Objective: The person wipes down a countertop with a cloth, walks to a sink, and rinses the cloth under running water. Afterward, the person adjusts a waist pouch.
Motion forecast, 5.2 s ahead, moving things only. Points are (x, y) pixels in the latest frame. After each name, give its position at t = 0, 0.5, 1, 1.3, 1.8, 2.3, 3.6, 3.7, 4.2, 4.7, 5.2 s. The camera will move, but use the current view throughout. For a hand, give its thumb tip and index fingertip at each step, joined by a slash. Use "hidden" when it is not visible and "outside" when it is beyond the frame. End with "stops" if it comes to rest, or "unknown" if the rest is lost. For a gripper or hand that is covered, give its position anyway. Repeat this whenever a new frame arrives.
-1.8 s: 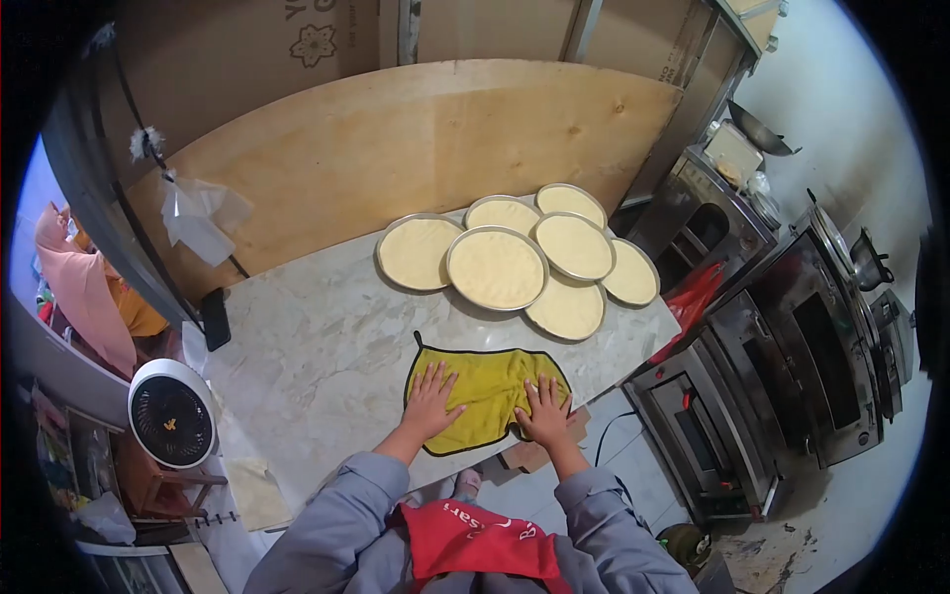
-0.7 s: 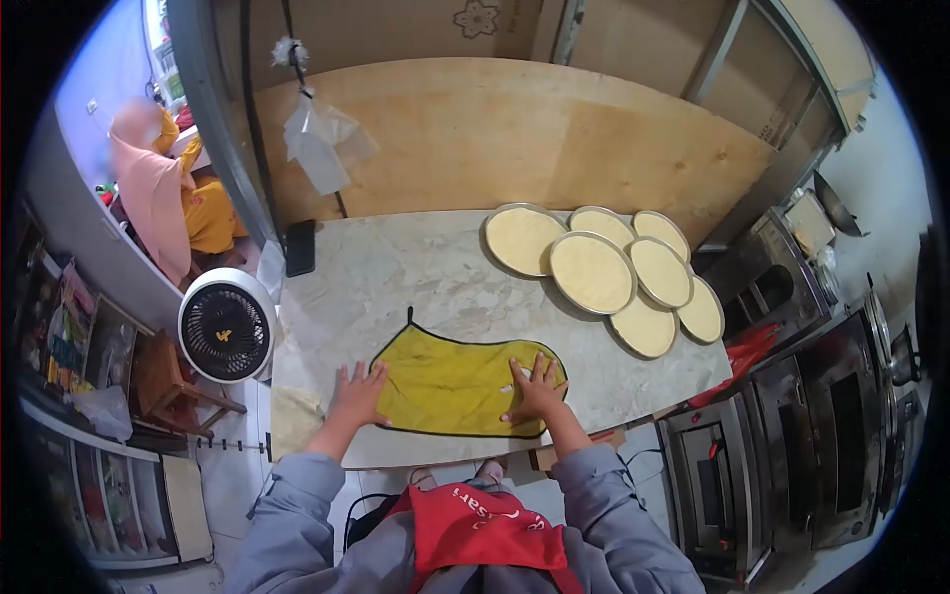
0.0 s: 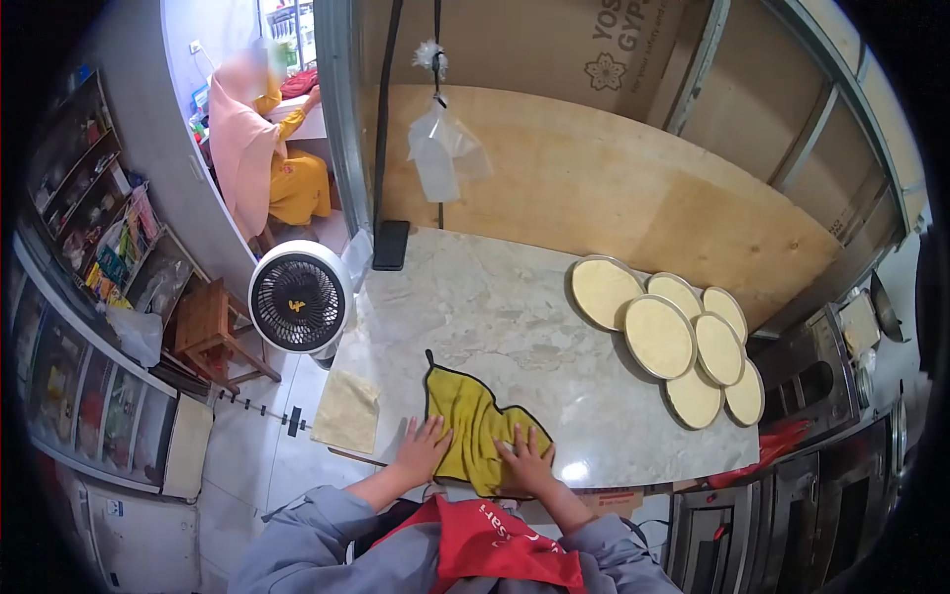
yellow and grey cleaning cloth: (475, 431) (511, 435) (462, 420) (455, 395) (476, 373) (492, 418) (497, 401) (495, 406) (503, 457) (440, 476) (288, 578)
left hand: (432, 471)/(449, 429) (481, 480)/(498, 442) (445, 479)/(448, 428) (443, 452)/(442, 400) (439, 421)/(442, 363) (421, 454)/(430, 411) (482, 374)/(487, 336) (480, 386)/(487, 343) (450, 480)/(471, 438) (409, 493)/(376, 450) (299, 593)/(279, 584)
right hand: (498, 488)/(496, 436) (516, 475)/(520, 447) (471, 479)/(473, 435) (459, 448)/(465, 406) (498, 408)/(513, 370) (541, 453)/(562, 417) (503, 375)/(508, 344) (501, 388)/(505, 354) (479, 481)/(469, 446) (422, 485)/(399, 454) (298, 573)/(257, 567)

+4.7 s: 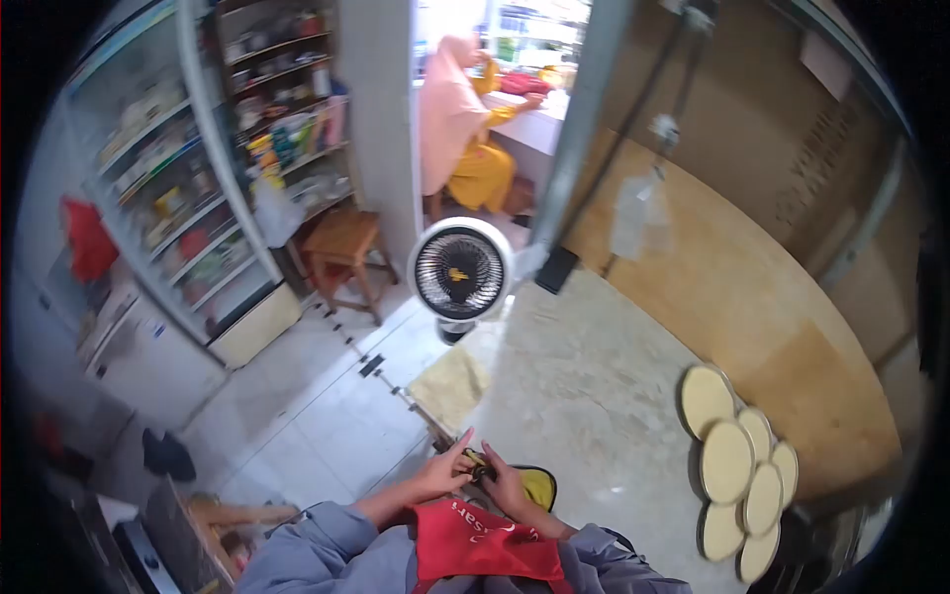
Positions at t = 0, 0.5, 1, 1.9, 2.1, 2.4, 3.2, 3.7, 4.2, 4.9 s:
yellow and grey cleaning cloth: (505, 478) (308, 485) (184, 436) (85, 366) (76, 379) (55, 384) hidden hidden hidden hidden
left hand: (470, 478)/(466, 428) (305, 503)/(292, 485) (188, 466)/(182, 463) (77, 407)/(72, 399) (74, 424)/(69, 419) (57, 432)/(52, 431) unknown
right hand: (482, 477)/(482, 442) (323, 487)/(288, 461) (187, 426)/(164, 409) (94, 325)/(89, 327) (78, 334)/(75, 335) (60, 343)/(56, 341) unknown

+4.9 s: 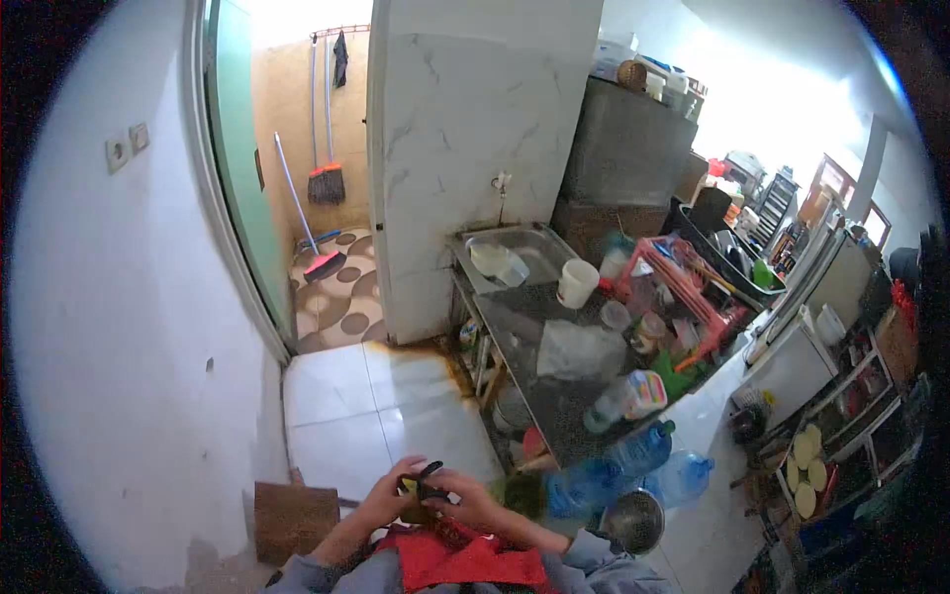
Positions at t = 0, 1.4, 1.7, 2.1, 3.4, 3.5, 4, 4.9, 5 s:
yellow and grey cleaning cloth: (423, 492) (514, 210) (498, 230) (501, 227) (495, 225) (494, 217) (496, 220) (503, 233) (502, 233)
left hand: (419, 496)/(422, 461) (484, 227)/(491, 228) (491, 214)/(500, 220) (498, 212)/(505, 217) (490, 204)/(497, 215) (507, 198)/(513, 209) (497, 207)/(505, 217) stops
right hand: (426, 502)/(422, 482) (536, 196)/(541, 198) (516, 243)/(515, 248) (506, 179)/(516, 175) (495, 244)/(497, 245) (495, 233)/(498, 235) stops

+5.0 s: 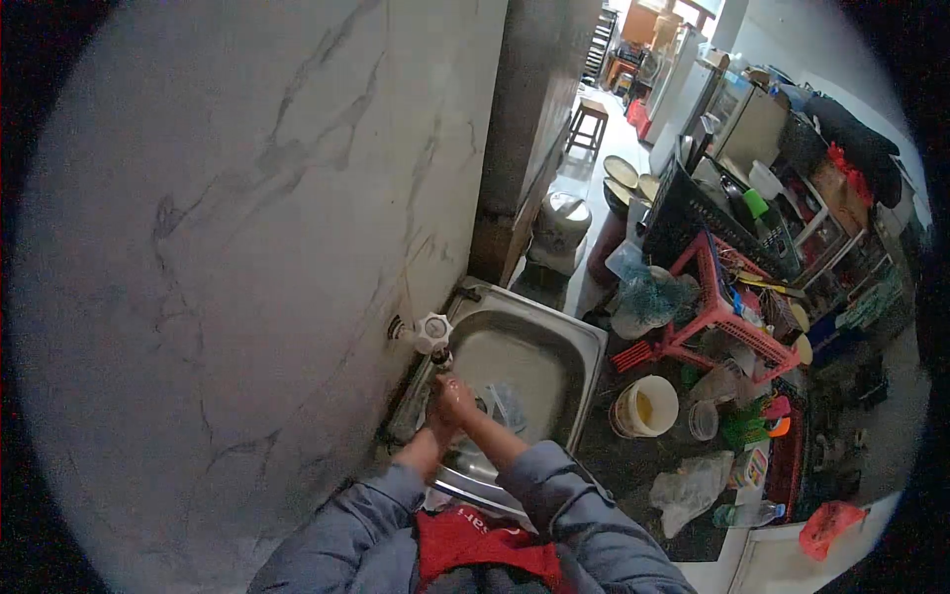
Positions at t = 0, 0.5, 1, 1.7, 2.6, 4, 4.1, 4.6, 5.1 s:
left hand: (452, 389)/(467, 380) (443, 385)/(452, 380) (428, 423)/(427, 411) (509, 519)/(507, 510) unknown
right hand: (436, 386)/(437, 379) (445, 387)/(452, 373) (459, 379)/(457, 372) (473, 374)/(466, 361) (463, 383)/(458, 367) (477, 390)/(472, 363) stops

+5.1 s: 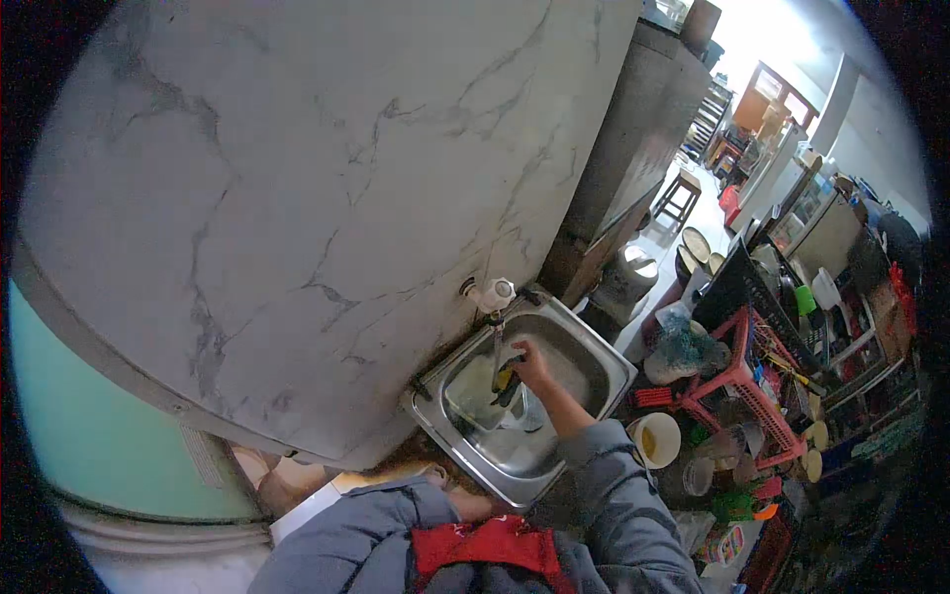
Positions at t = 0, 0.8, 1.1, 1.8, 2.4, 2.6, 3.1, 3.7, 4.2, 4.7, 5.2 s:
yellow and grey cleaning cloth: (508, 380) (527, 372) (590, 424) (598, 474) stops
left hand: (479, 527)/(482, 521) (466, 483)/(462, 478) (366, 504)/(360, 501) (383, 553)/(382, 551) (386, 573)/(383, 572) (379, 577)/(376, 574) outside outside outside outside (342, 568)/(338, 567)
right hand: (509, 365)/(512, 345) (542, 363)/(541, 343) (608, 429)/(606, 405) (518, 534)/(516, 531) (495, 544)/(488, 543) (488, 542)/(479, 541) (490, 552)/(473, 544) (426, 551)/(404, 545) (398, 571)/(380, 572) (417, 565)/(408, 555) (439, 580)/(427, 574)

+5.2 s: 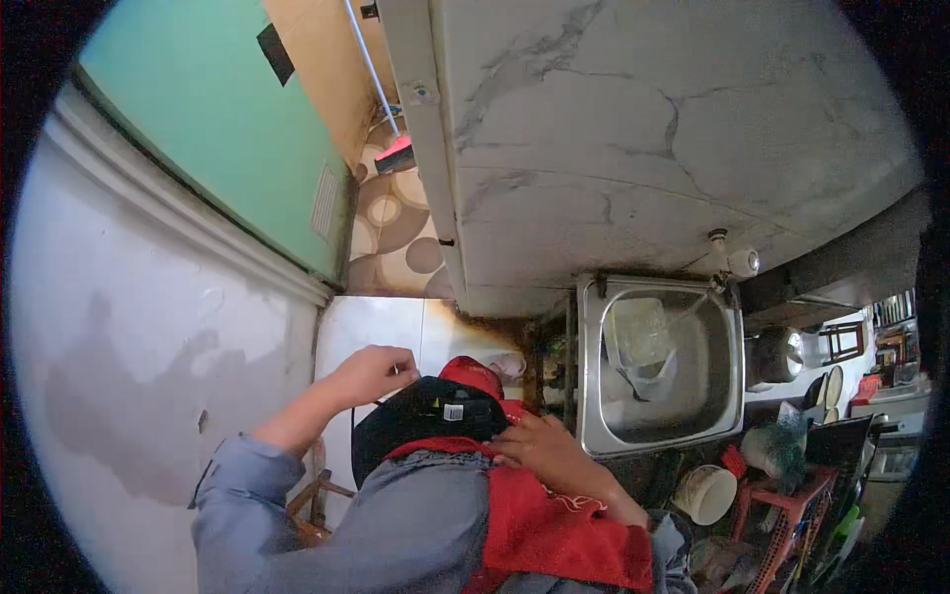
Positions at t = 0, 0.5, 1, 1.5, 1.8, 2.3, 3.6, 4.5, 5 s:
left hand: (413, 379)/(408, 375) (427, 383)/(435, 373) (428, 385)/(431, 382) (392, 412)/(398, 402) (374, 430)/(381, 418) (392, 402)/(399, 394) (401, 395)/(403, 386) (330, 429)/(351, 415) (414, 402)/(431, 395)
right hand: (500, 463)/(492, 447) (516, 417)/(513, 410) (518, 426)/(501, 413) (478, 438)/(466, 417) (469, 435)/(453, 417) unknown

